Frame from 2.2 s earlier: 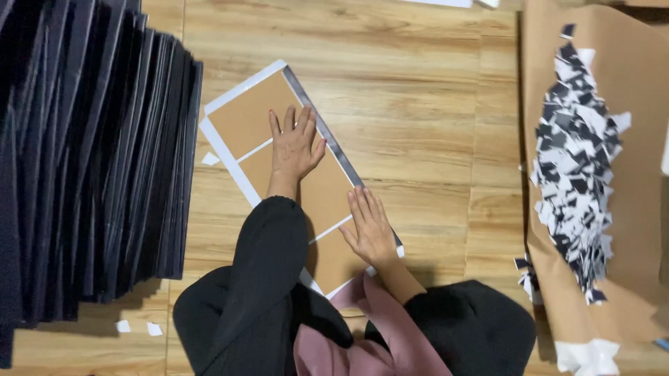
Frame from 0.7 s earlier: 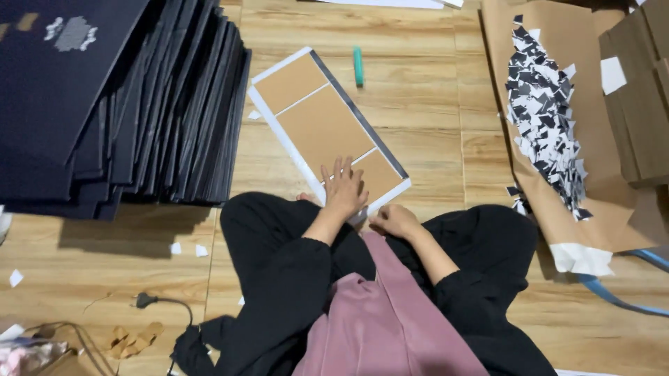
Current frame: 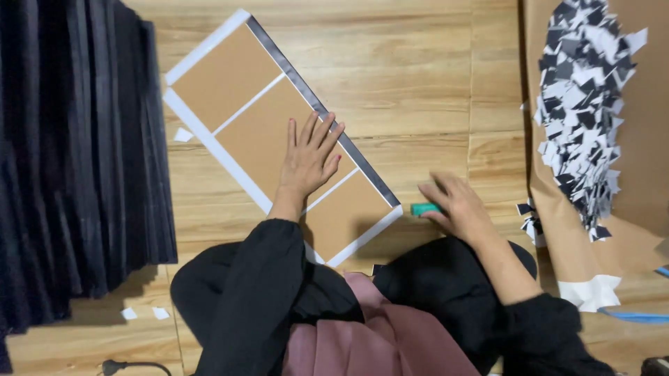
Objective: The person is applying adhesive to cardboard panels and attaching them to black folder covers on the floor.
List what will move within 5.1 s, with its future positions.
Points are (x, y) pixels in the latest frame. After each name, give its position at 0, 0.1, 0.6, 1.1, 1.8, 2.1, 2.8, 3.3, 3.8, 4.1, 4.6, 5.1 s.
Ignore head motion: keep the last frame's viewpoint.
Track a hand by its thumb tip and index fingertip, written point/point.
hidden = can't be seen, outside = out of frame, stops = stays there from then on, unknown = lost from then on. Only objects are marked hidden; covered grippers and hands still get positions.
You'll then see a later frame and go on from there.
cardboard panel with black cover: (284, 141) (284, 141) (284, 141) (284, 141) (284, 141) (284, 141) (284, 141) (284, 141) (284, 141) (288, 144) (274, 142) (273, 98)
green smoothing tool: (425, 210) (419, 205) (349, 150) (369, 200) (308, 93) (301, 91) (260, 19) (257, 12) (367, 199) (455, 180) (481, 175) (487, 185)
left hand: (340, 157)/(344, 125) (335, 153)/(340, 122) (323, 148)/(334, 125) (323, 149)/(333, 123) (290, 110)/(293, 76) (287, 110)/(285, 73) (287, 112)/(293, 86) (287, 113)/(292, 84) (328, 141)/(315, 94) (357, 173)/(367, 153) (356, 195)/(340, 177) (233, 90)/(214, 76)
right hand: (423, 214)/(423, 188) (429, 213)/(424, 203) (357, 158)/(356, 150) (384, 209)/(389, 209) (322, 105)/(322, 95) (316, 103)/(315, 94) (268, 31)/(267, 15) (264, 21)/(264, 9) (373, 205)/(371, 197) (458, 180)/(487, 167) (525, 165)/(507, 153) (449, 179)/(406, 178)

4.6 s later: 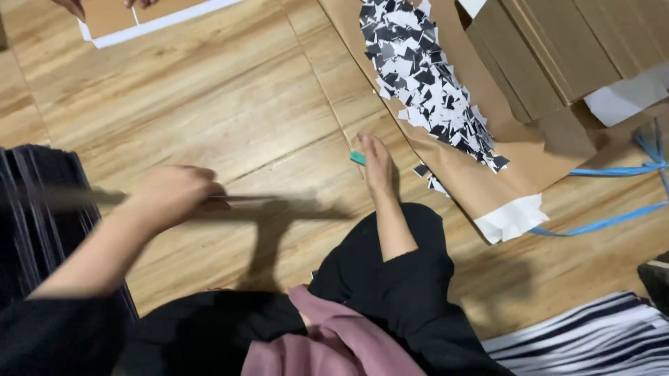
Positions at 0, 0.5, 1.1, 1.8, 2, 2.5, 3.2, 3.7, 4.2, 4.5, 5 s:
cardboard panel with black cover: (157, 196) (156, 168) (215, 194) (205, 202) (195, 206) stops
green smoothing tool: (359, 159) (370, 165) (370, 165) (367, 159) outside (260, 184) (267, 187) (265, 196) (262, 211) (246, 190) (226, 161)
left hand: (225, 211)/(208, 202) (108, 171)/(96, 167) (251, 191)/(271, 164) (258, 206)/(249, 171) (254, 200)/(247, 170) (248, 199)/(243, 174) (240, 199)/(242, 180) (230, 195)/(216, 168) (250, 208)/(238, 176) (229, 185)/(228, 164) (212, 178)/(211, 154)
right hand: (367, 136)/(359, 133) (319, 172)/(297, 186) (299, 216)/(293, 177) (372, 154)/(377, 140) outside (270, 189)/(269, 184) (280, 189)/(279, 185) (279, 196)/(271, 189) (272, 214)/(273, 209) (258, 195)/(256, 188) (237, 167)/(235, 160)

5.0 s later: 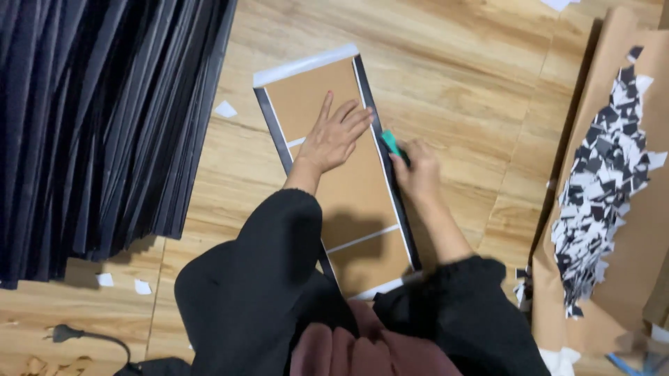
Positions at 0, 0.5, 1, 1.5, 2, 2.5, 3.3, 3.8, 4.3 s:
cardboard panel with black cover: (338, 175) (338, 175) (338, 175) (338, 175) (338, 175) (327, 171) (335, 187) (369, 198) (338, 191)
green smoothing tool: (391, 143) (372, 172) (393, 81) (348, 73) (389, 230) (467, 246) (489, 258) (489, 258) (491, 241)
left hand: (352, 140)/(374, 118) (352, 134)/(365, 119) (347, 129)/(367, 103) (350, 122)/(358, 115) (342, 125)/(362, 104) (380, 206)/(401, 190) (371, 227)/(391, 195) (398, 177)/(404, 142) (430, 202)/(448, 198)
right hand: (391, 155)/(396, 147) (379, 184)/(380, 175) (396, 94)/(401, 93) (359, 86)/(359, 77) (398, 236)/(399, 234) (467, 253)/(473, 246) (452, 236)/(435, 229) (498, 236)/(456, 217) (473, 239)/(499, 239)

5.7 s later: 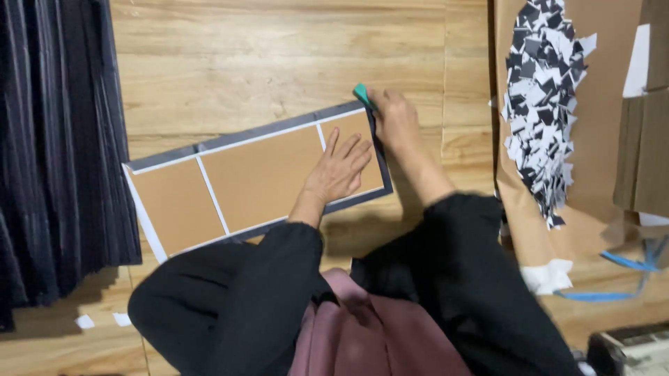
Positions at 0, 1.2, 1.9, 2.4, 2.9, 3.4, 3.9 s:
cardboard panel with black cover: (261, 180) (307, 78) (291, 166) (271, 167) stops
green smoothing tool: (363, 96) (489, 197) (489, 197) (479, 182) (391, 119) (381, 210) (383, 155)
left hand: (359, 173)/(375, 148) (296, 15)/outside (374, 165)/(405, 153) (386, 191)/(408, 152) (383, 183)/(390, 154) (370, 170)/(394, 141) (362, 165)/(384, 129)
right hand: (373, 112)/(369, 96) (543, 200)/(475, 161) (399, 187)/(410, 159) (457, 193)/(479, 181) (392, 131)/(394, 119) (384, 219)/(387, 213) (386, 164)/(386, 157)

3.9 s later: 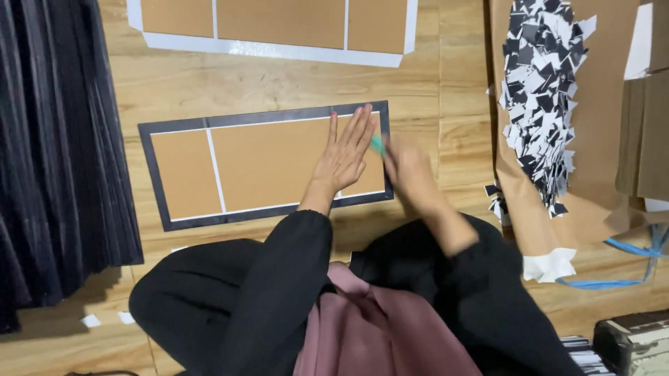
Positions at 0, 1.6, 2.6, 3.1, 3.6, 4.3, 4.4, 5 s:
cardboard panel with black cover: (268, 164) outside hidden hidden hidden hidden hidden hidden
green smoothing tool: (378, 145) (471, 194) stops
cardboard panel with black cover: (277, 23) (282, 26) (302, 46) (289, 79) (290, 105) (284, 113) (285, 111) (281, 120)
left hand: (358, 157)/(378, 118) outside unknown
right hand: (382, 154)/(382, 147) (362, 135)/(373, 111) (367, 146)/(381, 129) (361, 136)/(393, 116) (354, 166)/(385, 135) (339, 155)/(369, 122) (340, 152)/(371, 116) (363, 186)/(368, 148)

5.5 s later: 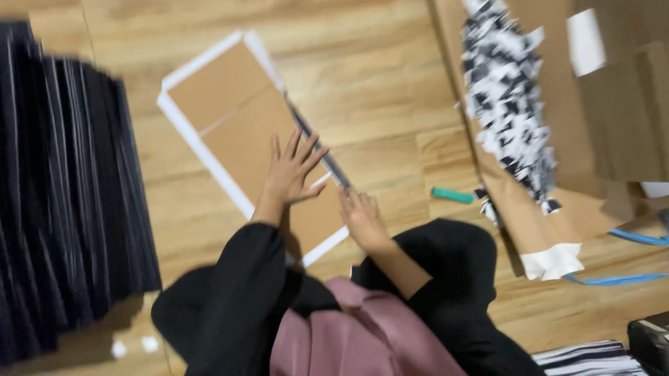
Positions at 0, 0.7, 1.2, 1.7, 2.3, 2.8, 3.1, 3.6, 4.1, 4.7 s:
green smoothing tool: (453, 194) (345, 150) (332, 160) (317, 178) (326, 145) (329, 144) (327, 145) (292, 119) (285, 135) (259, 86)
cardboard panel with black cover: (258, 146) (257, 150) (254, 153) (254, 153) (274, 167) (279, 168) (278, 167) (273, 164) stops
left hand: (324, 184)/(328, 148) (304, 168)/(314, 147) (300, 167)/(311, 142) (301, 168)/(310, 136) (298, 129)/(313, 109) (267, 111)/(274, 107) (264, 136)/(274, 108) (265, 134)/(266, 109) (259, 131)/(260, 101) (257, 131)/(252, 98)
right hand: (343, 213)/(340, 192) (354, 160)/(351, 148) (343, 175)/(340, 166) (329, 177)/(326, 170) (335, 153)/(333, 143) (337, 154)/(335, 142) (336, 155)/(334, 144) (303, 134)/(303, 127) (294, 137)/(295, 133) (275, 99)/(276, 92)

